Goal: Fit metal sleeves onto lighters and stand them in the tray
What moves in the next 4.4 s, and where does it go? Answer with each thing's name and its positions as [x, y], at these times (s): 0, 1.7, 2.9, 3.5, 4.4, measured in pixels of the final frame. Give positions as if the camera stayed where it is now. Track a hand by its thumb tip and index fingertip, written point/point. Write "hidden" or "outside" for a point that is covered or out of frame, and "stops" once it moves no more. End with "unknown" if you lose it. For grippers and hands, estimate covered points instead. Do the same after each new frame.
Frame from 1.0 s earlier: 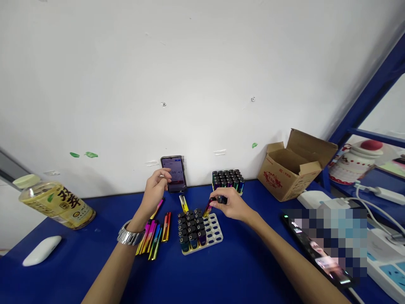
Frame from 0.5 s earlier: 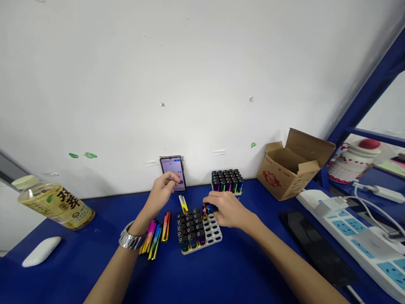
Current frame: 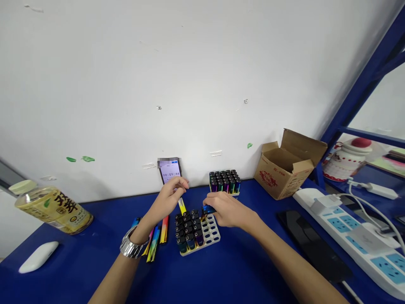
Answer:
blue gradient lighter: [209, 209] [171, 183] [161, 214] [175, 234] [175, 232]
yellow gold lighter: [182, 206] [182, 206] [219, 219] [219, 226] [215, 218]
left hand: [184, 189]/[187, 189] [181, 175]/[179, 190] [172, 206]/[164, 223] [184, 230]/[177, 241] [191, 245]/[175, 215]
right hand: [217, 210]/[210, 212] [185, 200]/[193, 205] [214, 218]/[222, 221] [204, 228]/[208, 228] [213, 217]/[209, 217]

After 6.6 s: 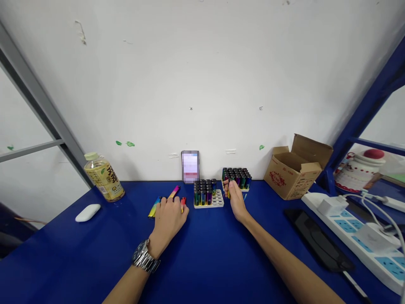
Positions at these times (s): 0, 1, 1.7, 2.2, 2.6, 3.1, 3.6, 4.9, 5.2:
yellow gold lighter: [227, 189] [217, 193] [216, 196] [215, 194] [215, 194] [215, 194] hidden hidden hidden
red and gold lighter: [183, 203] [201, 210] [204, 203] [231, 185] [230, 192] [228, 190] [221, 190] [215, 194] [214, 194]
blue and gold lighter: [174, 214] [174, 214] [174, 214] hidden hidden hidden [202, 210] [195, 203] [194, 211]
left hand: [182, 203]/[178, 206] [201, 213]/[199, 219] [205, 210]/[207, 210] [192, 202]/[191, 202] [184, 206]/[185, 208] [189, 210]/[190, 211] [207, 213]/[205, 211] [198, 199]/[201, 209] [203, 206]/[194, 219]
right hand: [228, 182]/[223, 186] [215, 188]/[217, 198] [218, 188]/[217, 197] [226, 183]/[226, 188] [232, 181]/[232, 195] [232, 179]/[226, 193] [221, 188]/[218, 191] [220, 202]/[215, 197] [219, 203]/[214, 199]

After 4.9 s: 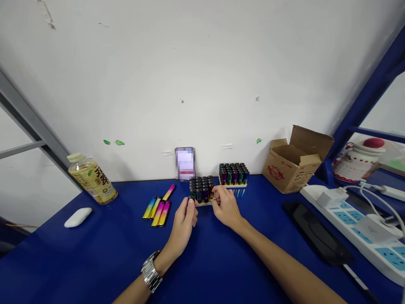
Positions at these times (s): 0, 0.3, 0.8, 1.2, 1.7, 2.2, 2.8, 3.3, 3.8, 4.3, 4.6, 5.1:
blue and gold lighter: [189, 203] [189, 212] [191, 213] [200, 210] [219, 190] [218, 190] [213, 192] stops
pink and gold lighter: [164, 213] [164, 213] [164, 213] [164, 213] hidden hidden [206, 217] [205, 207] [229, 188] [230, 192] [229, 191] [220, 183]
pink and gold lighter: [158, 214] [158, 214] [158, 214] [158, 214] hidden hidden [202, 215] [200, 211] [198, 206] [200, 209] stops
left hand: [193, 199]/[197, 208] [199, 205]/[190, 219] [198, 206]/[196, 219] [203, 214]/[201, 213] [177, 208]/[175, 202] [196, 222]/[201, 213] [199, 223]/[202, 219] [205, 214]/[209, 208] [202, 206]/[202, 204] [204, 208]/[204, 207] [204, 209]/[204, 208] [206, 210]/[205, 212]
right hand: [217, 200]/[211, 194] [217, 201]/[211, 197] [215, 203]/[210, 200] [201, 210]/[201, 206] [226, 187]/[225, 187] [217, 192]/[217, 188] [213, 196]/[214, 194] [200, 210]/[201, 207] [219, 185]/[226, 190] [228, 184]/[228, 198] [230, 181]/[226, 195] [221, 181]/[218, 179]

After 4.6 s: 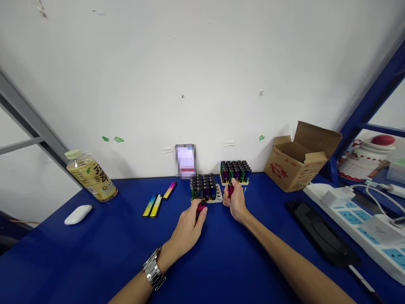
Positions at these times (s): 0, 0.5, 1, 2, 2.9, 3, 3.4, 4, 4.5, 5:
pink and gold lighter: [230, 189] [221, 181] [217, 182] [217, 181] [217, 181] [217, 181] [218, 178] stops
pink and gold lighter: [201, 207] [201, 208] [202, 207] [195, 209] [195, 216] [196, 216] [197, 215] [198, 214] [210, 189] [223, 181]
left hand: [205, 207]/[205, 206] [206, 208]/[206, 211] [206, 207]/[205, 211] [204, 205]/[201, 208] [201, 213]/[192, 223] [200, 215]/[192, 223] [201, 214]/[193, 222] [206, 216]/[201, 204] [186, 208]/[188, 192] [174, 199]/[172, 188]
right hand: [231, 178]/[228, 193] [222, 179]/[219, 177] [219, 182]/[216, 188] [221, 187]/[216, 183] [221, 188]/[216, 183] [221, 188]/[216, 183] [217, 193]/[218, 193] [202, 214]/[200, 209] [218, 195]/[218, 189] [226, 180]/[228, 179]

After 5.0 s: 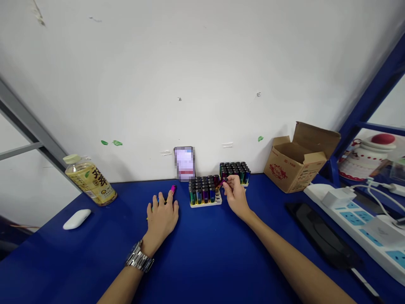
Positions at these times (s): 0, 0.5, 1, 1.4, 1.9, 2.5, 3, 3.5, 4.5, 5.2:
pink and gold lighter: [171, 193] [183, 206] [185, 207] [187, 207] [190, 208] [224, 196] [230, 188] [230, 188] [222, 187] [219, 186]
blue and gold lighter: hidden hidden hidden hidden [179, 197] [188, 203] [191, 202] [192, 210] [193, 209] [195, 209]
pale blue and yellow lighter: hidden hidden hidden hidden [181, 203] [191, 201] [193, 201] [197, 203] stops
left hand: [173, 202]/[171, 191] [184, 204]/[178, 200] [176, 209]/[178, 205] [177, 206]/[181, 191] [188, 197]/[176, 181] [194, 200]/[194, 193] [194, 202]/[197, 197] [203, 205]/[201, 201] [201, 204]/[202, 198] [203, 205]/[204, 199]
right hand: [225, 182]/[227, 181] [223, 185]/[220, 184] [219, 184]/[217, 186] [219, 186]/[218, 190] [200, 211]/[206, 215] [218, 199]/[218, 200] [230, 177]/[227, 193] [230, 181]/[230, 194] [223, 183]/[218, 188] [225, 183]/[219, 185]

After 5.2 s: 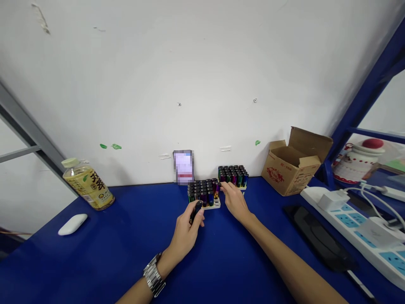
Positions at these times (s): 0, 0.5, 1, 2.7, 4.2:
blue and gold lighter: [194, 213] [195, 212] [195, 213] [193, 223] [196, 221]
pale blue and yellow lighter: [197, 209] [198, 208] [198, 209] [195, 219] [208, 212]
left hand: [202, 209]/[203, 202] [203, 209]/[204, 202] [203, 209]/[204, 203] [204, 213]/[196, 230] [204, 219]/[201, 211]
right hand: [223, 186]/[217, 188] [221, 194]/[215, 190] [220, 193]/[216, 192] [219, 187]/[223, 198] [199, 212]/[195, 213]

